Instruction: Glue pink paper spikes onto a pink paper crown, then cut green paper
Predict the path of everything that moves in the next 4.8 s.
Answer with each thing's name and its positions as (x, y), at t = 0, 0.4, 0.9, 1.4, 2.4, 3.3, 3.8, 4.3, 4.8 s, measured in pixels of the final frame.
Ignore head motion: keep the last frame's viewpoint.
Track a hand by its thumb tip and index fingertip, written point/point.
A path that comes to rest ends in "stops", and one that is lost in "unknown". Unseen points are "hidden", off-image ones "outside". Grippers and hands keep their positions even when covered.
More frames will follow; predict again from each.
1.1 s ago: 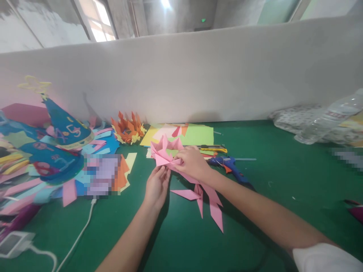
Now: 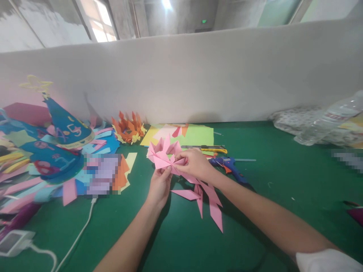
blue hot glue gun: (228, 165) (228, 165) (228, 165) (228, 165) (245, 146) (237, 161) (227, 168) stops
medium pink paper spike: (191, 179) (191, 179) (191, 179) (191, 179) hidden (186, 158) (185, 160) stops
left hand: (173, 165)/(169, 162) (174, 165)/(170, 163) (170, 166)/(165, 164) (166, 169)/(164, 167) (196, 183)/(206, 170) (191, 161)/(190, 158) (185, 161)/(186, 160) (185, 161)/(187, 165) (185, 160)/(186, 160)
right hand: (177, 165)/(174, 163) (176, 166)/(176, 165) (179, 167)/(177, 155) (224, 177)/(220, 178) (241, 163)/(242, 165) (232, 169)/(228, 176) (222, 179)/(223, 185) (221, 179)/(230, 192) (221, 179)/(232, 193)

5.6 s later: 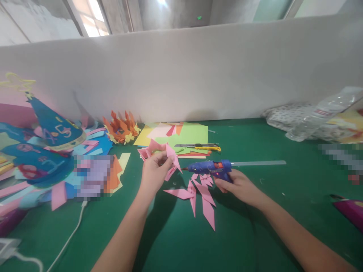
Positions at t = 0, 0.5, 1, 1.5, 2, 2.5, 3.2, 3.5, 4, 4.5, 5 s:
blue hot glue gun: (216, 168) (218, 167) (218, 157) (218, 163) stops
medium pink paper spike: (173, 157) (172, 155) (166, 152) (162, 156) (163, 163) (164, 165) (163, 165) (163, 166) (162, 162) (163, 165) (162, 165)
left hand: (175, 157)/(175, 154) (173, 154)/(173, 152) (167, 152)/(168, 150) (159, 158)/(164, 161) (162, 164)/(166, 167) (164, 167)/(167, 169) (161, 168)/(166, 170) (162, 171)/(165, 175) (163, 169)/(164, 170) (163, 172)/(168, 171) (161, 169)/(167, 168)
right hand: (214, 179)/(226, 191) (215, 178)/(224, 187) (224, 161)/(224, 165) (209, 171)/(210, 168) (166, 179)/(167, 167) (165, 176)/(169, 170) (163, 173)/(168, 176) (167, 174)/(171, 176) (165, 177)/(171, 178) stops

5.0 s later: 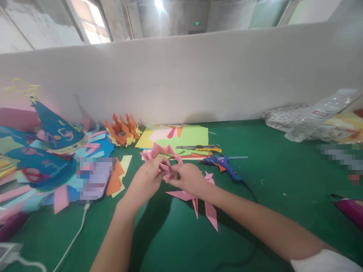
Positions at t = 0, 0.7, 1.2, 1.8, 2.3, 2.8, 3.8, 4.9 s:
blue hot glue gun: (221, 163) (221, 163) (221, 163) (219, 163) (223, 163) (234, 145) (220, 159) (219, 160)
small pink paper spike: (197, 176) (197, 176) (197, 176) (197, 176) (201, 176) (200, 172) (185, 162) (184, 163)
left hand: (164, 170)/(169, 170) (165, 172)/(171, 174) (151, 172)/(161, 166) (183, 183)/(189, 183) (198, 176)/(198, 179) (199, 171)/(198, 169) (181, 161)/(180, 158) (182, 161)/(182, 159)
right hand: (167, 178)/(173, 179) (169, 178)/(173, 178) (196, 175)/(188, 178) (225, 161)/(223, 165) (225, 172)/(233, 174) (233, 160)/(231, 157) (221, 167)/(217, 174) (220, 169)/(221, 178)

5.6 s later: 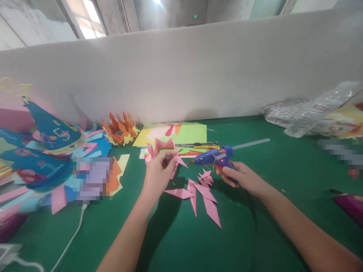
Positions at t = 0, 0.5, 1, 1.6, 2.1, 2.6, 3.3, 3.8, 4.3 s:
blue hot glue gun: (218, 158) (219, 157) (220, 157) (219, 157) (224, 154) (219, 159) (210, 164) stops
small pink paper spike: (181, 161) (181, 161) (183, 162) (186, 164) (163, 163) (161, 169) (170, 182) (169, 181) (173, 167)
left hand: (177, 158)/(177, 155) (178, 157)/(177, 154) (180, 159)/(180, 155) (182, 160)/(182, 158) (159, 163)/(162, 161) (157, 168)/(160, 165) (168, 178)/(167, 174) (154, 182)/(158, 186) (155, 162)/(158, 165)
right hand: (221, 167)/(219, 174) (222, 165)/(223, 175) (226, 163)/(219, 174) (225, 162)/(220, 174) (227, 158)/(226, 165) (223, 162)/(231, 166) (169, 173)/(169, 177) (169, 171)/(171, 177) (171, 157)/(175, 161)

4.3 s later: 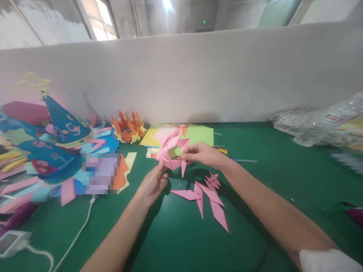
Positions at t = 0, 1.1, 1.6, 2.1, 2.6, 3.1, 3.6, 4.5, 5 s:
small pink paper spike: (184, 167) (178, 156) (176, 156) (177, 156) (175, 158) (175, 159) stops
left hand: (164, 161)/(167, 164) (172, 162)/(169, 164) stops
right hand: (182, 157)/(184, 161) (177, 147)/(177, 152) (177, 149)/(177, 153) (178, 150)/(178, 152) (177, 154)/(177, 155) (176, 156)/(177, 157) (177, 156)/(178, 158) (175, 157)/(177, 159) (174, 156)/(174, 158)

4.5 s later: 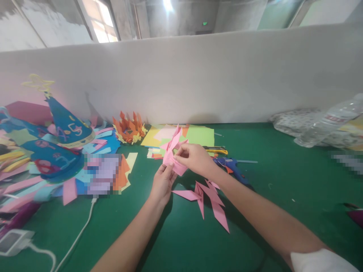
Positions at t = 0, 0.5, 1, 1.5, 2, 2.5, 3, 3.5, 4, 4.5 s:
pink paper crown: (175, 151) (174, 151) (174, 151) (166, 147) (168, 150) stops
blue hot glue gun: (230, 166) (230, 166) (230, 166) (230, 166) (230, 165) (232, 163) (232, 154) (236, 155) (226, 162) (220, 167)
pink diamond paper spike: (213, 196) (213, 196) (213, 196) (213, 196) (213, 196) (216, 197) (216, 194) (188, 166) (180, 167) (179, 167)
large pink paper spike: (220, 215) (220, 215) (220, 215) (220, 215) (220, 215) (220, 215) (231, 210) (228, 209) stops
left hand: (175, 162)/(173, 162) (174, 162)/(172, 162) (171, 161)/(170, 162) (155, 164)/(152, 162) (156, 171)/(154, 164) (209, 194)/(216, 197) (206, 194)/(213, 191) (194, 174)/(192, 167) (184, 165)/(183, 165) (183, 166)/(182, 168)
right hand: (176, 157)/(178, 160) (175, 156)/(175, 158) (179, 164)/(171, 151) (189, 163)/(185, 148) (232, 171)/(242, 172) (234, 171)/(238, 170) (230, 165)/(232, 168) (231, 167)/(234, 174) (226, 170)/(227, 180) (219, 176)/(230, 188)

